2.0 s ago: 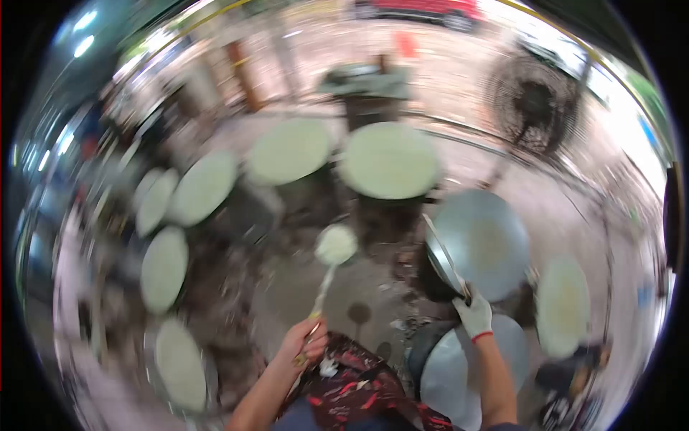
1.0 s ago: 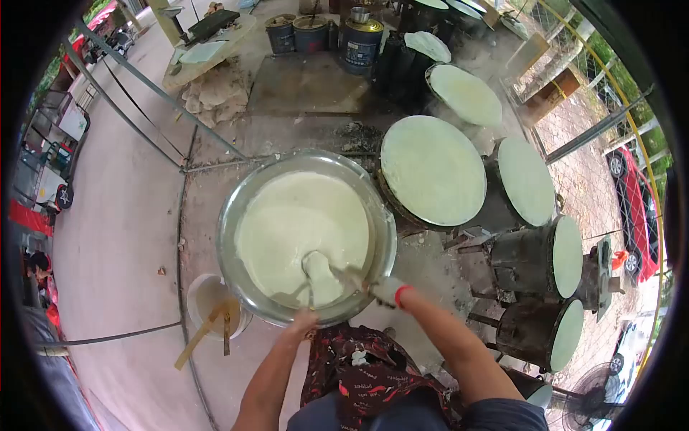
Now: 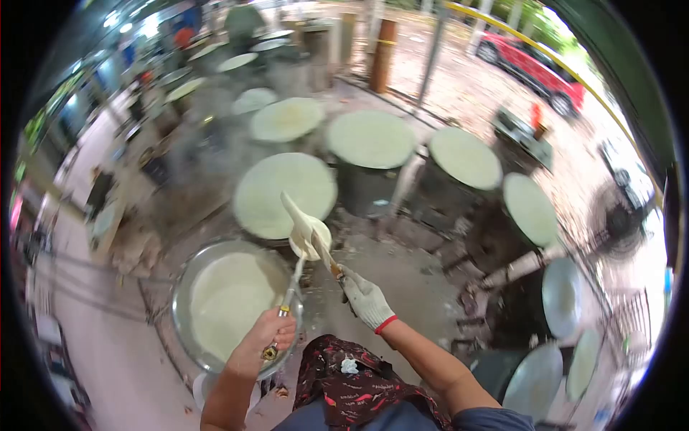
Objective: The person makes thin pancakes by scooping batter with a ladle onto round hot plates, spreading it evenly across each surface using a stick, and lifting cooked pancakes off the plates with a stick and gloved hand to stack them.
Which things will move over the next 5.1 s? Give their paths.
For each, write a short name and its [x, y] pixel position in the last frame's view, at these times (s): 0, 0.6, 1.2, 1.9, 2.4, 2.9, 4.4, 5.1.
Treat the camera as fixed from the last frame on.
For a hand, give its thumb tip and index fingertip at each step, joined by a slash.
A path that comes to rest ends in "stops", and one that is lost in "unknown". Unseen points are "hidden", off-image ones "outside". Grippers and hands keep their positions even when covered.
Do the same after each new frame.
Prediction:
metal ladle with yellow handle: [296, 275] [542, 392] [542, 407] [560, 382] [562, 367] [565, 348] [521, 366] [528, 372]
long flat spreading stick: [326, 256] [516, 400] [519, 427] [540, 411] [534, 404] [550, 388] [541, 394] [528, 404]
left hand: [294, 319]/[289, 319] [522, 402]/[524, 403] [528, 403]/[531, 400] [550, 368]/[554, 366] [555, 339]/[563, 347] [551, 330]/[561, 332] [498, 378]/[504, 371] [504, 379]/[509, 372]
right hand: [347, 282]/[342, 270] outside/[507, 420] [504, 430]/outside [528, 415]/[525, 414] [528, 405]/[527, 406] [542, 399]/[539, 397] [538, 411]/[532, 412] [519, 423]/[514, 420]

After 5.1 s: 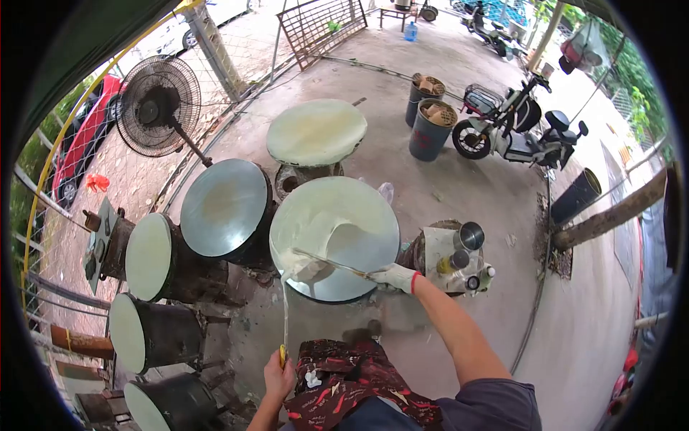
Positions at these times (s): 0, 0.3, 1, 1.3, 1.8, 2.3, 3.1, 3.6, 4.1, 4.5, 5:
metal ladle with yellow handle: [285, 307] [229, 313] [192, 363] [206, 357] [267, 362] [289, 348] [294, 342] [320, 338] [307, 296] [307, 297] [259, 305]
long flat spreading stick: [342, 267] [316, 310] [314, 308] [334, 311] [361, 317] [373, 312] [391, 269] [374, 260] [390, 284] [390, 282] [387, 268]
left hand: [290, 361]/[282, 351] [244, 376]/[241, 363] [190, 383]/[193, 383] [206, 389]/[211, 387] [271, 397]/[280, 394] [299, 392]/[303, 385] [290, 375]/[296, 372] [313, 373]/[318, 373] [321, 333]/[317, 332] [308, 348]/[308, 349] [262, 337]/[267, 338]
right hand: [372, 277]/[369, 278] [322, 329]/[318, 323] [301, 318]/[304, 315] [326, 324]/[327, 323] [372, 337]/[372, 333] [394, 327]/[393, 321] [392, 287]/[394, 277] [379, 277]/[377, 271] [390, 309]/[386, 304] [391, 300]/[387, 293] [387, 278]/[387, 271]

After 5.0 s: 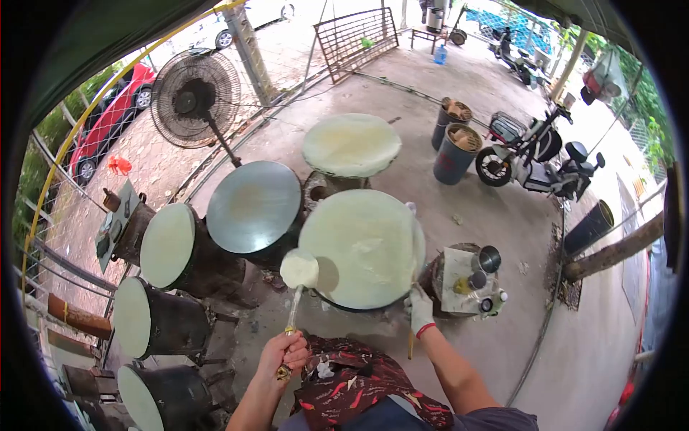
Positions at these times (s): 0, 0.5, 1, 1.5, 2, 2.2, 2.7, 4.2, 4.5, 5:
metal ladle with yellow handle: [295, 302] [245, 182] [244, 179] [226, 181] [207, 189] [201, 197] [181, 204] [163, 252] [152, 264] [130, 295]
long flat spreading stick: [413, 280] [298, 214] [270, 200] [271, 215] [243, 193] [254, 193] [231, 197] [265, 201] [249, 229] [209, 263]
left hand: [294, 334]/[299, 335] [238, 214]/[240, 212] [229, 204]/[229, 199] [205, 210]/[209, 194] [183, 215]/[190, 202] [176, 223]/[182, 211] [172, 235]/[171, 224] [172, 279]/[174, 274] [157, 296]/[161, 291] [133, 323]/[137, 321]
right hand: [413, 289]/[412, 283] [292, 235]/[301, 228] [266, 217]/[274, 214] [267, 219]/[272, 216] [244, 205]/[249, 206] [254, 204]/[258, 200] [237, 202]/[240, 206] [268, 205]/[270, 209] [253, 250]/[255, 249] [201, 272]/[211, 272]

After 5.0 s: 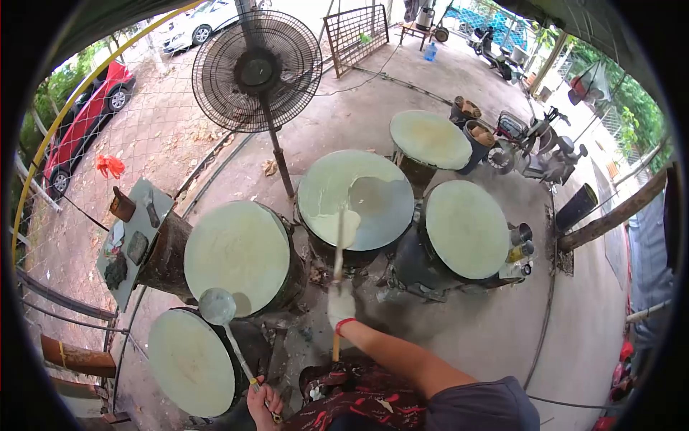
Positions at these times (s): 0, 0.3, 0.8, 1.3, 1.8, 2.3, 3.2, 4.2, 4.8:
metal ladle with yellow handle: [234, 345] [238, 344] [298, 324] [378, 279] [352, 270] [329, 279] [372, 272] [372, 222] [317, 327]
long flat spreading stick: [338, 269] [361, 264] [376, 273] [413, 222] [412, 189] [403, 213] [401, 200] [406, 229] [376, 235]
left hand: [261, 385]/[262, 379] [265, 387]/[263, 377] [324, 372]/[319, 359] [403, 331]/[397, 318] [371, 321]/[367, 309] [346, 329]/[344, 318] [388, 312]/[385, 305] [390, 257]/[389, 257] [345, 357]/[346, 351]
right hand: [334, 282]/[337, 279] [354, 276]/[353, 276] [388, 292]/[387, 289] [421, 237]/[417, 241] [415, 201]/[417, 199] [410, 224]/[407, 219] [410, 206]/[405, 202] [421, 243]/[413, 240] [386, 251]/[381, 251]

